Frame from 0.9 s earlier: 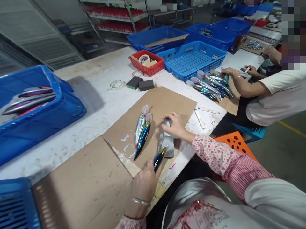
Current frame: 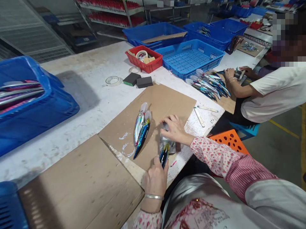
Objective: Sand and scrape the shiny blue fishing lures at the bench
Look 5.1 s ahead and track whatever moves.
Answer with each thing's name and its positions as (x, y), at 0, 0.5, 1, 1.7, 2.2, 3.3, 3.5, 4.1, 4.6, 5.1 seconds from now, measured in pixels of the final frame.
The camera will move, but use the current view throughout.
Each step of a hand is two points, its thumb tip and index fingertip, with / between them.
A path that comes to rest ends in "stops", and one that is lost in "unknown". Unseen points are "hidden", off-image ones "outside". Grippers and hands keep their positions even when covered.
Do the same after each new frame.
gray and green sanding sponge: (165, 128) (165, 124) (165, 131) (174, 124) (166, 133) (169, 138) (170, 128) (172, 124) (169, 129) (153, 136)
left hand: (165, 161)/(158, 160) (166, 160)/(159, 161) (166, 160)/(160, 159) (165, 160)/(157, 160) (165, 162)/(157, 163) (164, 160)/(159, 159) (164, 160)/(159, 159) (159, 161)/(153, 155) stops
right hand: (162, 129)/(161, 123) (161, 127)/(160, 120) (160, 127)/(160, 121) (168, 116)/(169, 112) (161, 132)/(161, 124) (165, 136)/(164, 128) (166, 134)/(165, 126) (170, 126)/(167, 118) (161, 136)/(157, 129) (153, 142)/(149, 135)

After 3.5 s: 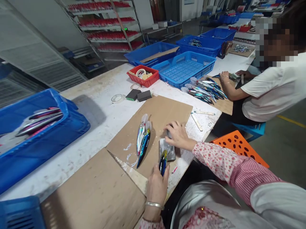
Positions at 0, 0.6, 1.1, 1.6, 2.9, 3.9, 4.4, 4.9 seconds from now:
gray and green sanding sponge: (169, 135) (170, 131) (168, 135) (153, 144) (167, 140) (167, 142) (168, 125) (166, 129)
left hand: (166, 166)/(162, 166) (161, 168)/(156, 163) stops
right hand: (165, 141)/(164, 134) (169, 133)/(166, 126) (161, 143)/(157, 136) (154, 149)/(150, 143) (163, 136)/(162, 129) (164, 141)/(161, 134) (165, 127)/(164, 121) (163, 133)/(163, 126)

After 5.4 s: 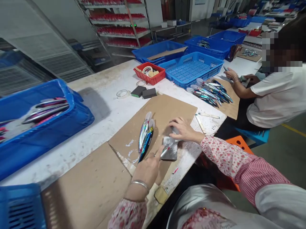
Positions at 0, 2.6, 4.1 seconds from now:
shiny blue fishing lure: (162, 155) (167, 156) (166, 161)
gray and green sanding sponge: (175, 130) (167, 134) (174, 127)
left hand: (159, 160)/(162, 146) (169, 161)/(164, 148) (171, 160)/(171, 155)

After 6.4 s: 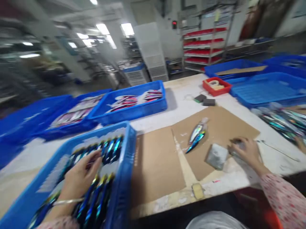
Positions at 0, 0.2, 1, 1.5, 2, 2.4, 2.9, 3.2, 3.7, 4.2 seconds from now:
shiny blue fishing lure: (196, 141) (196, 141) (209, 161) (213, 167) stops
gray and green sanding sponge: (235, 148) (234, 146) (235, 142) (224, 148) (227, 141) (223, 150) (225, 140) (225, 140) (223, 143) (227, 142)
left hand: (102, 158)/(103, 151) (171, 137)/(170, 132) (207, 165)/(205, 160) (214, 171)/(209, 164) stops
right hand: (232, 141)/(233, 139) (234, 143)/(234, 138) (233, 137)/(235, 132) (220, 145)/(220, 138) (222, 144)/(222, 137) (220, 146)/(219, 138) (219, 146)/(219, 138) (220, 143)/(219, 136) (229, 149)/(229, 142) (228, 156)/(231, 150)

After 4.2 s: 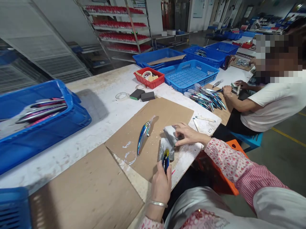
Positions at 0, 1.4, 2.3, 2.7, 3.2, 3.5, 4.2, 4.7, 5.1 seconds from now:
shiny blue fishing lure: (165, 163) (166, 164) (166, 165) (160, 163) stops
gray and green sanding sponge: (171, 134) (172, 142) (170, 137) (176, 128) (161, 141) (160, 141) (160, 140) (167, 137) (160, 140)
left hand: (168, 166)/(165, 162) (169, 166)/(165, 160) (168, 166)/(165, 161) (161, 169)/(156, 160) (158, 167)/(154, 163) stops
right hand: (175, 147)/(177, 138) (168, 143)/(166, 133) (166, 141)/(165, 131) (172, 130)/(170, 121) (160, 146)/(154, 138) (160, 147)/(155, 138) (161, 147)/(156, 136) (162, 146)/(158, 136) (158, 148)/(154, 137)

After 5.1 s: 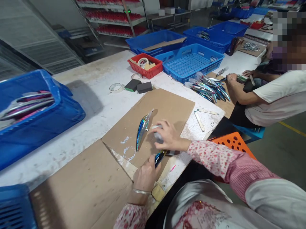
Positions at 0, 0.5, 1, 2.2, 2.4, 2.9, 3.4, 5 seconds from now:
shiny blue fishing lure: (158, 159) (158, 159) (157, 159) (164, 160) (166, 161) (166, 157) hidden (162, 154)
gray and green sanding sponge: (159, 135) (170, 129) (155, 137) (172, 124) (171, 135) (170, 122) (172, 135) (179, 119)
right hand: (157, 143)/(153, 132) (165, 137)/(162, 125) (156, 143)/(152, 131) (168, 128)/(168, 118) (167, 134)/(168, 124) (166, 132)/(166, 122) (169, 134)/(168, 123) (176, 119)/(175, 110)

